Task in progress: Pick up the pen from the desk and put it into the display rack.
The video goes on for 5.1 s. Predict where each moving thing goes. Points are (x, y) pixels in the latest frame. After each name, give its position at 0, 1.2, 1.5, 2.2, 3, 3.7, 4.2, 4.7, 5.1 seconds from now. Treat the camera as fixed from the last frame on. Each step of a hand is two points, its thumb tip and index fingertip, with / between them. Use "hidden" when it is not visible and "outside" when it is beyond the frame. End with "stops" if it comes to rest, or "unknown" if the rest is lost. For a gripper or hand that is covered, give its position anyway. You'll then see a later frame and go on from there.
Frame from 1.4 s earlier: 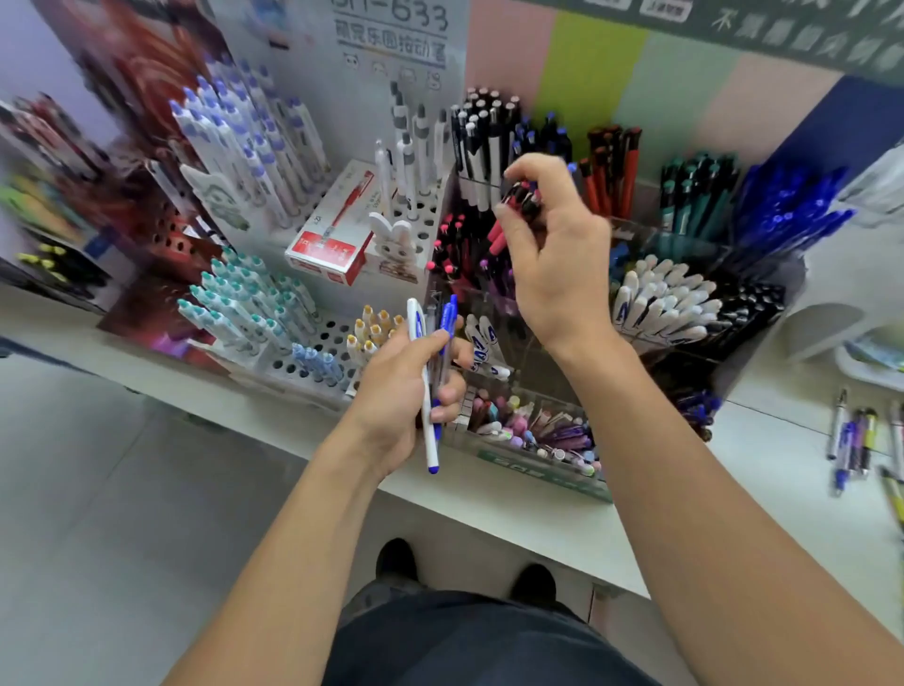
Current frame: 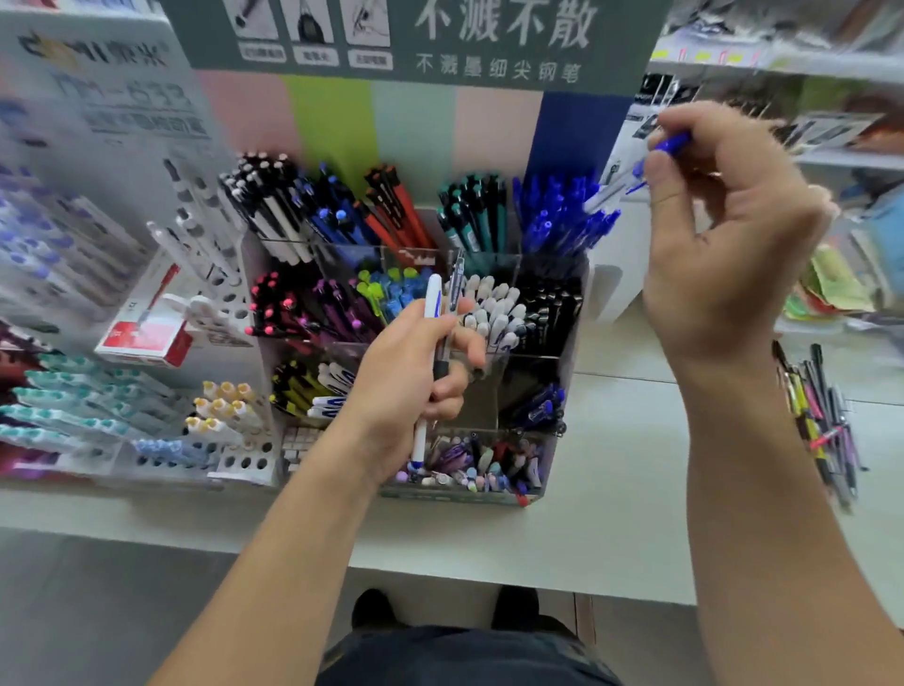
white pen with blue clip: (425, 371) (411, 398) (404, 413) (425, 435) (346, 405) hidden hidden hidden hidden
clear pen with black grip: (448, 325) (431, 358) (433, 388) (455, 385) (300, 415) (389, 367) (557, 352) hidden hidden
left hand: (450, 321)/(475, 309) (428, 343)/(461, 328) (436, 366)/(455, 350) (446, 389)/(476, 372) (292, 407)/(318, 394) (389, 371)/(397, 362) (477, 405)/(469, 370) (514, 428)/(508, 400) (491, 399)/(495, 390)
right hand: (671, 154)/(665, 123) (535, 214)/(545, 181) (437, 322)/(436, 346) (459, 342)/(460, 323) (372, 379)/(360, 363) (395, 330)/(385, 329) (594, 325)/(586, 308) (541, 404)/(557, 380) (532, 405)/(535, 386)

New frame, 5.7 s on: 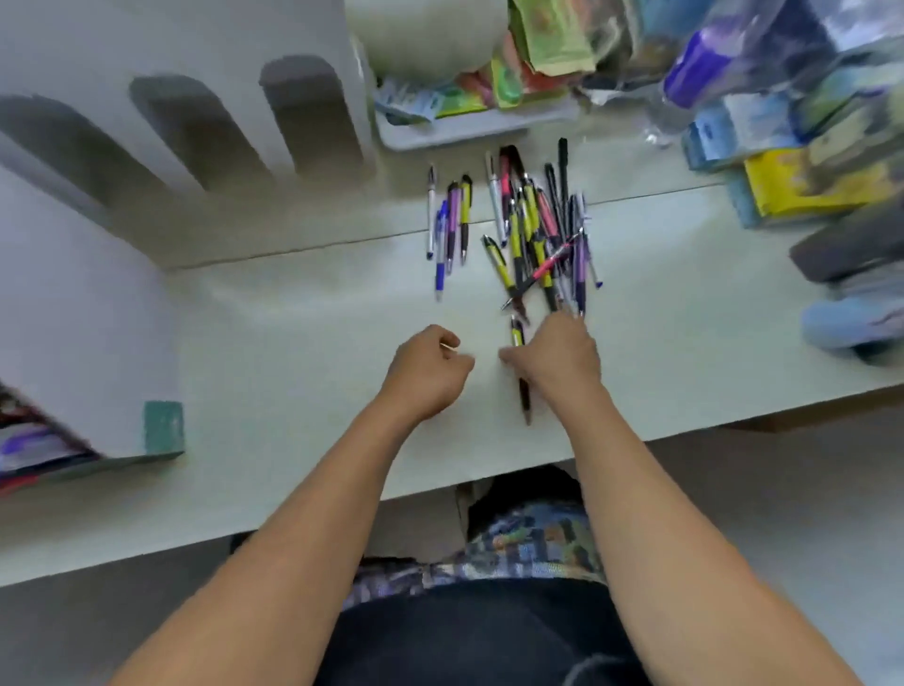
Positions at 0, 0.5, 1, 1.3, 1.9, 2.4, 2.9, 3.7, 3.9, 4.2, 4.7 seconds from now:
bunch of yellow and black pens: (501, 269) (501, 269) (502, 247) (504, 243) (512, 244) (488, 275) (454, 344) outside outside outside outside
purple and black pen: (452, 223) (452, 223) (479, 216) (477, 214) (498, 227) (475, 246) (356, 324) outside outside outside outside
blue ballpoint pen: (441, 250) (441, 250) (470, 227) (466, 217) (490, 228) hidden hidden hidden hidden hidden hidden
white pen with blue clip: (431, 211) (431, 211) (431, 211) hidden hidden hidden (454, 322) outside outside outside outside
left hand: (472, 353)/(465, 343) (498, 253)/(425, 211) (505, 246)/(456, 222) (488, 243)/(453, 226) (519, 248)/(485, 248) (498, 270)/(496, 278) (483, 329)/(470, 337) outside outside outside outside
right hand: (512, 348)/(537, 348) (550, 234)/(566, 247) (534, 231)/(546, 255) (530, 236)/(547, 252) (547, 237)/(547, 242) (562, 255)/(560, 265) (404, 194)/(391, 164) outside outside outside outside

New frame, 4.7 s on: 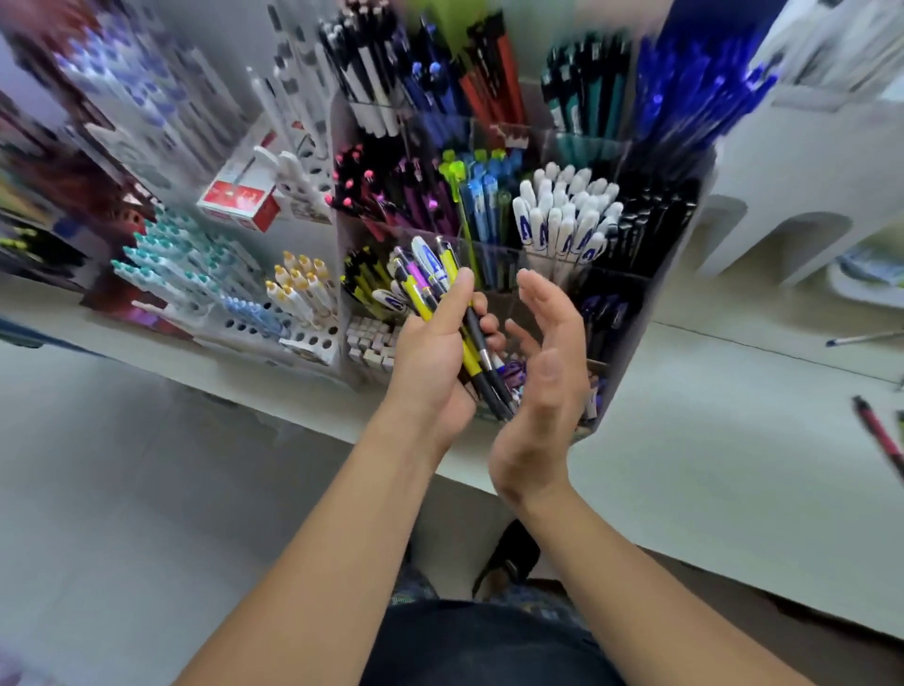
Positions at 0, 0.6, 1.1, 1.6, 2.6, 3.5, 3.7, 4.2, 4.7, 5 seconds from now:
bunch of yellow and black pens: (460, 337) (401, 328) (372, 316) (406, 276) (353, 211) (348, 245) (356, 256) (346, 275) (326, 270) (311, 265)
yellow and black pen: hidden hidden (357, 310) (351, 264) (255, 273) (243, 287) (239, 286) (262, 298) (323, 298) (326, 285)
purple and black pen: (431, 304) (411, 280) (369, 271) (366, 247) (265, 257) (256, 268) (250, 269) (271, 278) (323, 272) (285, 282)
blue ballpoint pen: hidden hidden hidden hidden hidden (270, 308) (273, 307) (280, 305) (292, 297) (279, 295)
white pen with blue clip: (458, 311) (420, 303) (378, 297) (373, 285) (284, 285) (279, 305) (274, 310) (288, 306) (302, 298) (296, 301)
left hand: (474, 274)/(476, 290) (451, 320)/(445, 337) (409, 303)/(417, 313) (406, 269)/(407, 288) (294, 250)/(294, 283) (257, 256)/(304, 274) (254, 260)/(299, 282) (240, 253)/(316, 278) (322, 272)/(329, 273) (295, 261)/(318, 281)
right hand: (558, 324)/(526, 276) (437, 256)/(444, 280) (379, 283)/(384, 281) (432, 233)/(451, 204) (369, 179)/(376, 186) (357, 218)/(361, 214) (350, 235)/(360, 220) (359, 273)/(356, 254) (310, 250)/(334, 278) (356, 232)/(351, 245)

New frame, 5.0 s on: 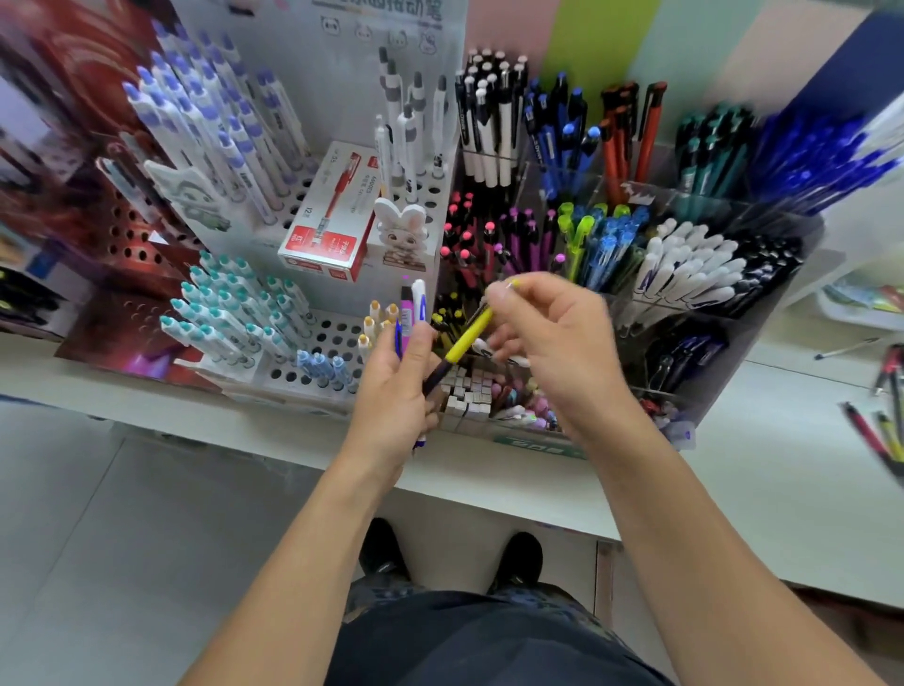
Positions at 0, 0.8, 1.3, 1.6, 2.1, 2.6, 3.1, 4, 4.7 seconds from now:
purple and black pen: (407, 339) (408, 346) (456, 343) (582, 260) (537, 264) hidden hidden hidden hidden
blue ballpoint pen: (401, 354) (421, 361) (433, 365) (462, 355) (470, 346) (567, 327) (685, 317) (868, 173) hidden
white pen with blue clip: (420, 359) (421, 364) (441, 359) (470, 350) (480, 343) (567, 318) (575, 332) (729, 218) (704, 245)
left hand: (424, 318)/(437, 336) (424, 335)/(439, 338) (457, 337)/(467, 332) (473, 320)/(494, 329) (491, 325)/(492, 323) (561, 336)/(591, 321) (587, 318)/(618, 319) (759, 193)/(786, 191) (744, 240)/(739, 222)
right hand: (499, 289)/(491, 302) (477, 320)/(471, 316) (488, 308)/(470, 301) (615, 230)/(614, 219) (540, 234)/(545, 238) (578, 303)/(578, 325) (755, 306)/(754, 286) (856, 154)/(883, 94) (813, 182)/(786, 175)

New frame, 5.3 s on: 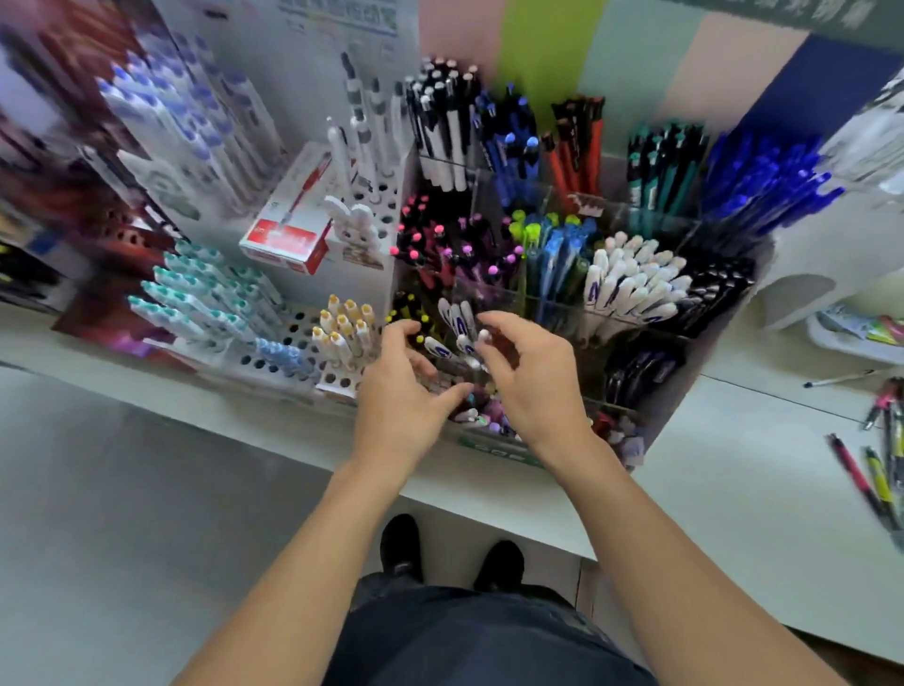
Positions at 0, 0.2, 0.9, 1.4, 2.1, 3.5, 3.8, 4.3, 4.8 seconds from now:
pair of yellow and black pens: (881, 488) (881, 488) (881, 488) (881, 488) (881, 488) (862, 535) (838, 522) (717, 498) (589, 430)
pink and black pen: (856, 477) (856, 477) (856, 477) (856, 477) (856, 477) (852, 493) (811, 480) (674, 456) (570, 405)
white pen with blue clip: (843, 378) (843, 378) (843, 378) (843, 378) (888, 392) hidden (867, 518) hidden hidden
bunch of black pens: hidden hidden hidden outside outside outside outside (818, 539) (664, 500)
left hand: (471, 379)/(419, 322) (462, 364)/(434, 323) (762, 439)/(745, 425) (873, 463)/(830, 436) outside/(864, 393) outside outside (759, 450)/(746, 447) (648, 429)/(639, 430)
right hand: (479, 341)/(480, 315) (457, 367)/(484, 329) (770, 411)/(755, 437) outside outside outside/(874, 449) outside/(877, 438) outside/(825, 457) (740, 444)/(694, 430)

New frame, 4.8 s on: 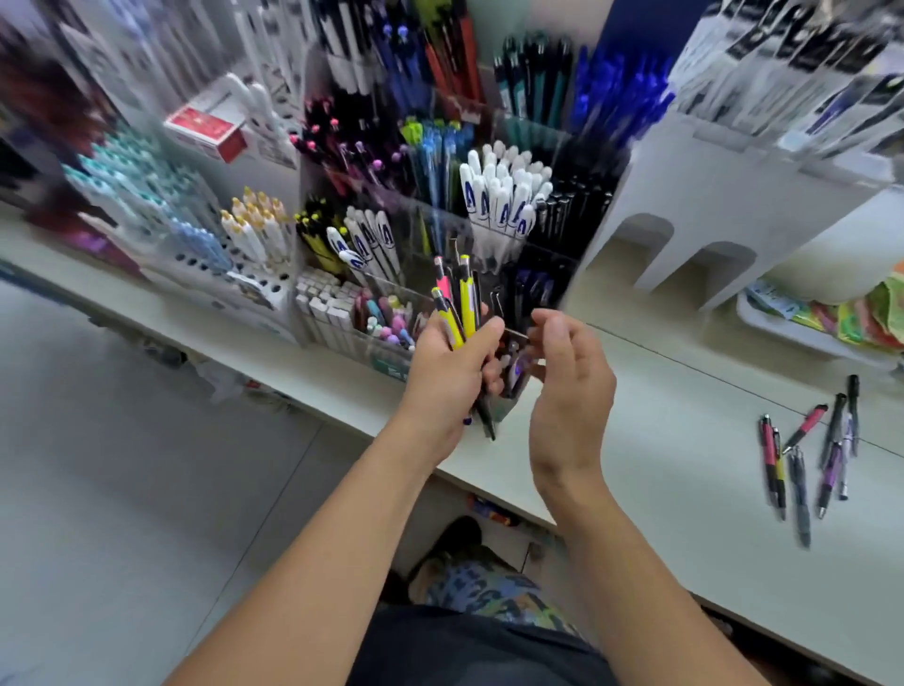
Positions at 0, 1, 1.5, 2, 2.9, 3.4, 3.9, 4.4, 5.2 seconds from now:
pair of yellow and black pens: (460, 332) (369, 262) (340, 159) (331, 226) (335, 237) hidden hidden hidden hidden
pink and black pen: (451, 311) (374, 255) (271, 215) (285, 228) (270, 223) (280, 215) (391, 118) (354, 143) hidden
white pen with blue clip: hidden hidden (257, 196) (269, 218) (264, 221) (265, 211) (266, 213) (262, 218) (316, 178)
bunch of black pens: (475, 361) (331, 249) hidden hidden (225, 205) (222, 196) (237, 172) (242, 173) (312, 142)
left hand: (500, 323)/(490, 322) (389, 252)/(395, 247) (276, 202)/(267, 192) (288, 218)/(285, 201) (283, 220)/(290, 190) (286, 220)/(279, 198) (292, 185)/(298, 205) (295, 190)/(318, 194) (357, 163)/(363, 191)
right hand: (554, 320)/(528, 315) (367, 227)/(376, 237) (353, 132)/(342, 122) (333, 210)/(323, 199) (323, 235)/(339, 211) (257, 153)/(276, 180) (390, 73)/(375, 73) (330, 93)/(347, 100) (399, 154)/(409, 115)

